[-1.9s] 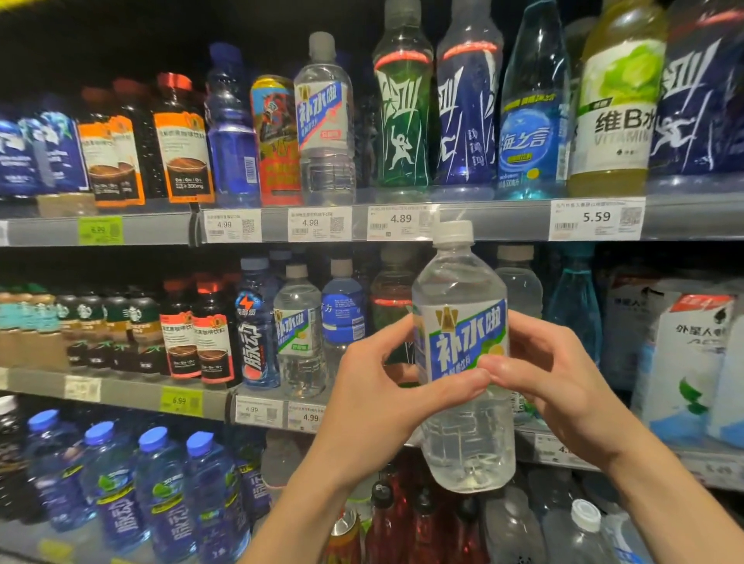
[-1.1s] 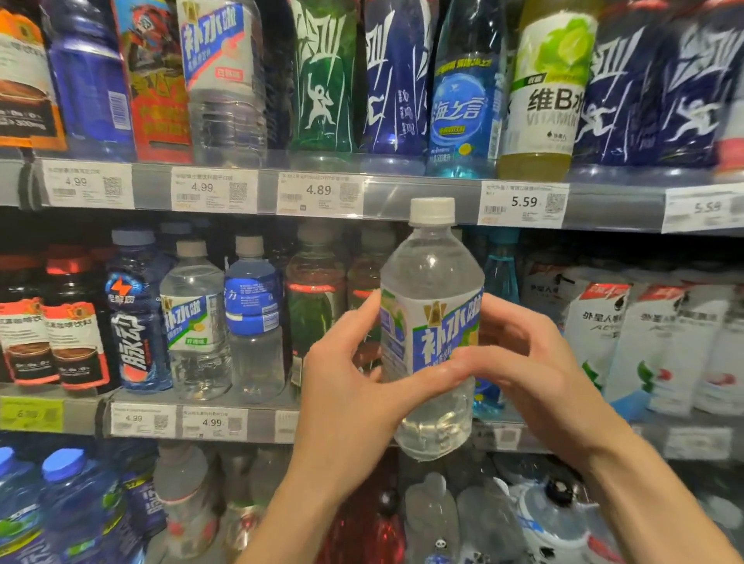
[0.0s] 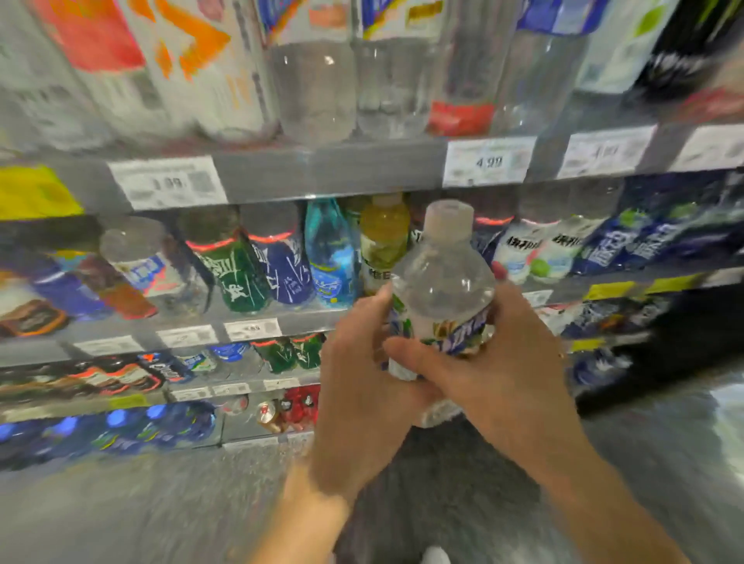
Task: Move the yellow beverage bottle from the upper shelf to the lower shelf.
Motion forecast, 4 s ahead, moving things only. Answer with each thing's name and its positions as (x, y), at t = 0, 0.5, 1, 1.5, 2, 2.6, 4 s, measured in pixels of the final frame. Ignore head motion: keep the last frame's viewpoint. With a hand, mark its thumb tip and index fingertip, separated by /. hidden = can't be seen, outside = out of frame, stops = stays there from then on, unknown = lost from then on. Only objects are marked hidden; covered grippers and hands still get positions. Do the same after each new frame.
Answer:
clear white-capped bottle with blue-green label: (439, 297) (593, 144) hidden hidden outside outside (647, 356)
left hand: (445, 368)/(430, 287) (566, 286)/(577, 45) unknown
right hand: (383, 355)/(437, 298) (525, 222)/(562, 98) unknown

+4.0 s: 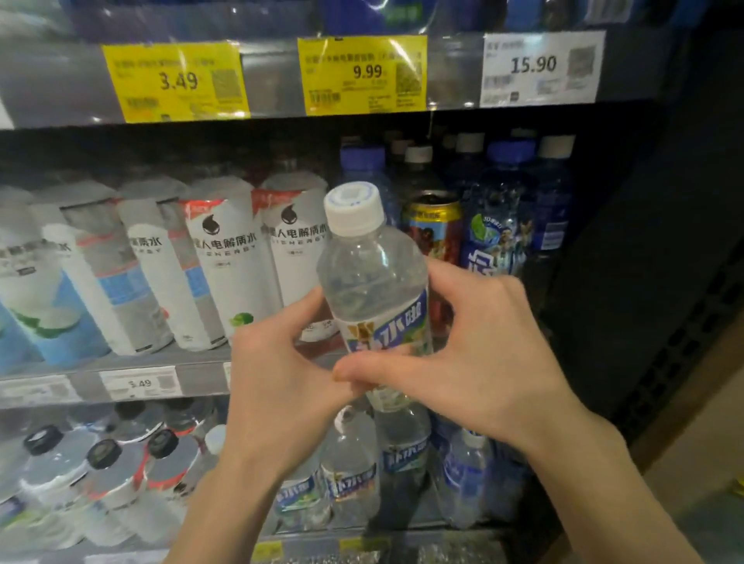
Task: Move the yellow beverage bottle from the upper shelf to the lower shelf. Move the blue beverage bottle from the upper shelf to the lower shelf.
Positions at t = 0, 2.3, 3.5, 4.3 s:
clear white-capped bottle with blue-green label: (377, 302) (405, 253) (358, 254) (314, 259)
blue Mizone bottle with blue cap: (365, 172) (184, 294) (159, 318) (196, 329)
left hand: (406, 364)/(384, 291) (244, 334)/(155, 208) (240, 357)/(183, 252) (262, 341)/(214, 245)
right hand: (333, 362)/(363, 289) (377, 274)/(427, 221) (346, 269)/(391, 234) (215, 400)/(232, 311)

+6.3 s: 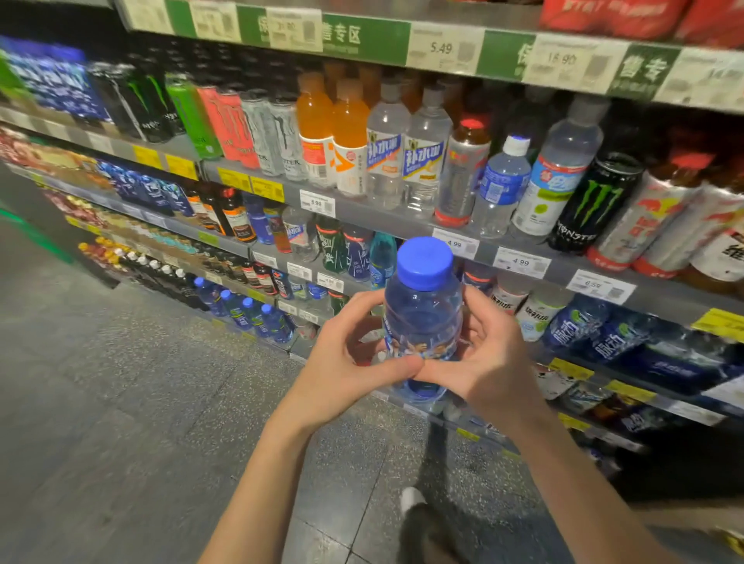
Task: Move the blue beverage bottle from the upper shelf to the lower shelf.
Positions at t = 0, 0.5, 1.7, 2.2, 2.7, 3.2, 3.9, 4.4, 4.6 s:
blue Mizone bottle with blue cap: (422, 320) (336, 266) (190, 216) (248, 286) (281, 322) (285, 333) (288, 330) (293, 327) (298, 322)
clear white-capped bottle with blue-green label: hidden hidden hidden (297, 288) (297, 288) (297, 288) (297, 288) (291, 295) (278, 301)
left hand: (417, 358)/(404, 299) (337, 301)/(337, 252) (193, 244)/(216, 222) (244, 300)/(255, 284) (283, 332)/(289, 320) (290, 331)/(289, 325) (296, 300)/(282, 269) (300, 306)/(288, 283) (289, 312)/(273, 293)
right hand: (404, 366)/(426, 296) (317, 309)/(351, 249) (176, 244)/(213, 212) (240, 315)/(259, 284) (273, 339)/(293, 319) (284, 340)/(294, 319) (287, 334)/(299, 314) (294, 329)/(308, 310) (302, 326)/(310, 310)

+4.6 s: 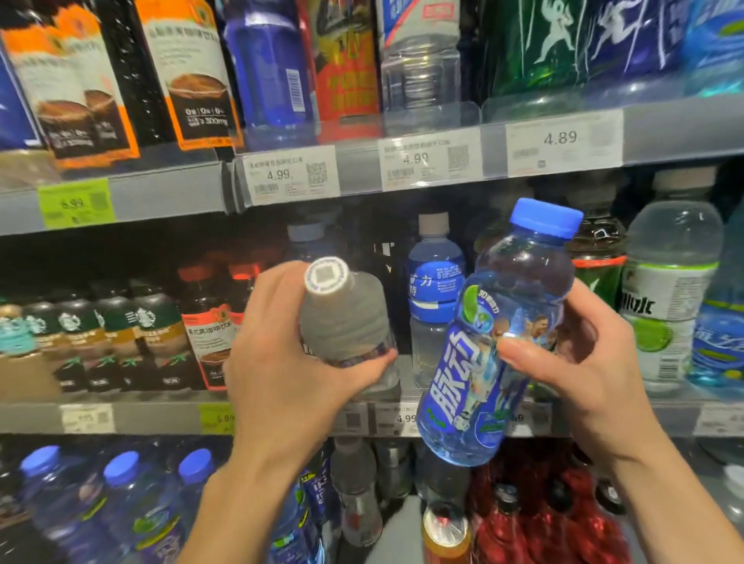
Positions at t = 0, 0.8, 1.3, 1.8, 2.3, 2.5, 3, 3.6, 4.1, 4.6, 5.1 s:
blue Mizone bottle with blue cap: (494, 335) (373, 298) (364, 305) (382, 279) stops
clear white-capped bottle with blue-green label: (346, 323) (195, 369) (215, 379) (257, 389) (381, 408) (419, 395) (471, 383) (583, 344) hidden hidden hidden
left hand: (397, 352)/(334, 275) (243, 367)/(194, 284) (267, 375)/(232, 286) (309, 378)/(275, 297) (416, 382)/(377, 298) (435, 416)/(415, 309) (465, 350)/(471, 319) (581, 331)/(561, 285) unknown
right hand: (506, 352)/(504, 281) (345, 318)/(399, 263) (336, 302)/(398, 250) (360, 331)/(379, 281) (374, 436)/(379, 350) (414, 418)/(413, 335) (487, 386)/(456, 332) (598, 339)/(564, 295) unknown

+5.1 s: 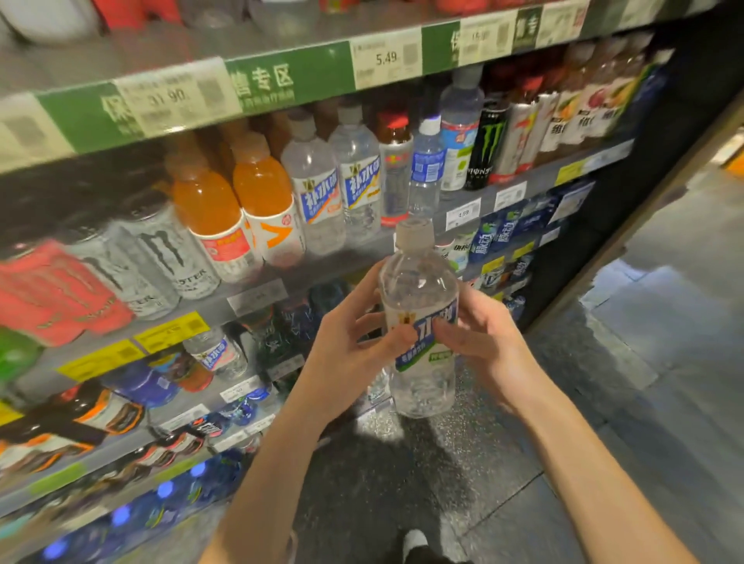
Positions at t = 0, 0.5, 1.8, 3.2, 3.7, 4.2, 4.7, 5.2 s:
clear white-capped bottle with blue-green label: (420, 320) (547, 274) (642, 192) hidden hidden hidden (561, 286) (559, 279)
left hand: (417, 325)/(399, 257) (540, 279)/(517, 224) (638, 186)/(593, 176) unknown
right hand: (430, 323)/(414, 275) (537, 280)/(506, 246) (633, 200)/(603, 183) unknown

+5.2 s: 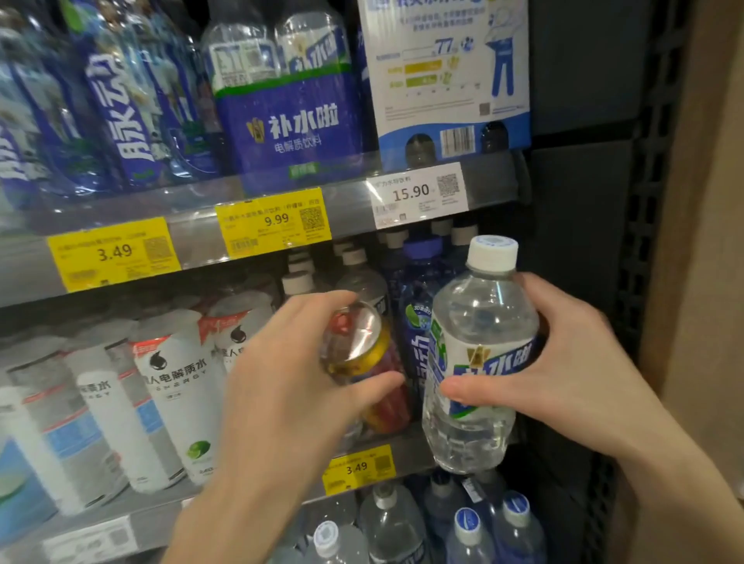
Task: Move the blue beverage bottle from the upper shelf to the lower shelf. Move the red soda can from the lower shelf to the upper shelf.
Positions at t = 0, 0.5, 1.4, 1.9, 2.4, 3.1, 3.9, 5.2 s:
clear white-capped bottle with blue-green label: (479, 358) (408, 359) (356, 357) (351, 339) (351, 339) (351, 339) hidden hidden
red can with yellow rim: (367, 366) (277, 448) (218, 467) (241, 465) (270, 465) (232, 457) (8, 511) hidden
left hand: (418, 387)/(367, 300) (322, 458)/(287, 343) (244, 474)/(217, 346) (269, 468)/(241, 341) (301, 466)/(255, 360) (209, 460)/(234, 398) (21, 554)/(17, 426) unknown
right hand: (446, 407)/(460, 304) (391, 407)/(406, 300) (338, 375)/(383, 299) (415, 321)/(395, 303) (255, 492)/(267, 397) (189, 462)/(217, 377) outside unknown

